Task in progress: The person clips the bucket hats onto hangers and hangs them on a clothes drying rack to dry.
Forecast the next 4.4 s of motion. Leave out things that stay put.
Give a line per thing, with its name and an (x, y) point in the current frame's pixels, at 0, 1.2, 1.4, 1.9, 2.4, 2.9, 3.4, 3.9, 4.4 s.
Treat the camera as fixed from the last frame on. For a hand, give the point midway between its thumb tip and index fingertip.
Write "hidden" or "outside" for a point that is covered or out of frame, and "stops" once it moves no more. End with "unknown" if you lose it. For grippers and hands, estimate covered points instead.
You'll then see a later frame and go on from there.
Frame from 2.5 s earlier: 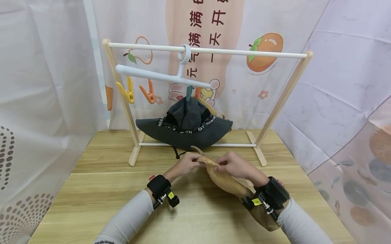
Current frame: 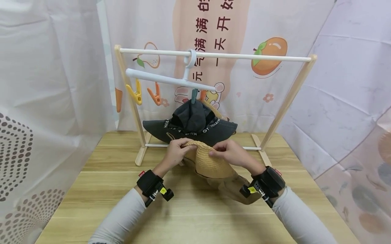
tan straw bucket hat: (214, 168) (198, 161) (195, 161) (188, 158) (183, 154) (182, 150) (179, 147) (177, 145) (175, 143)
left hand: (200, 145) (185, 138) (183, 136) (178, 135) (172, 130) (170, 126) (169, 123) (165, 121) (164, 118)
right hand: (213, 156) (199, 149) (197, 148) (189, 144) (185, 140) (185, 137) (182, 132) (179, 128) (175, 124)

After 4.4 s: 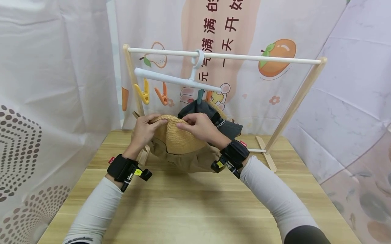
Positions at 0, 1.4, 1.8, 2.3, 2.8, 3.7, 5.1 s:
tan straw bucket hat: (181, 143) (178, 138) (176, 138) (173, 139) (172, 137) stops
left hand: (170, 118) (166, 113) (164, 113) (163, 114) (164, 111) (160, 107) (158, 110)
right hand: (181, 125) (173, 103) (168, 97) (161, 99) (159, 97) (157, 100) (165, 109)

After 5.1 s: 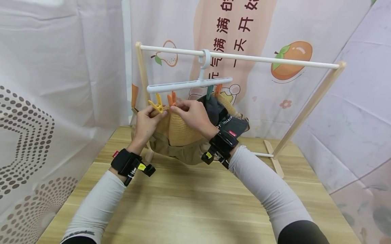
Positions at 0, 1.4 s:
left hand: (168, 109) (167, 124)
right hand: (175, 108) (199, 128)

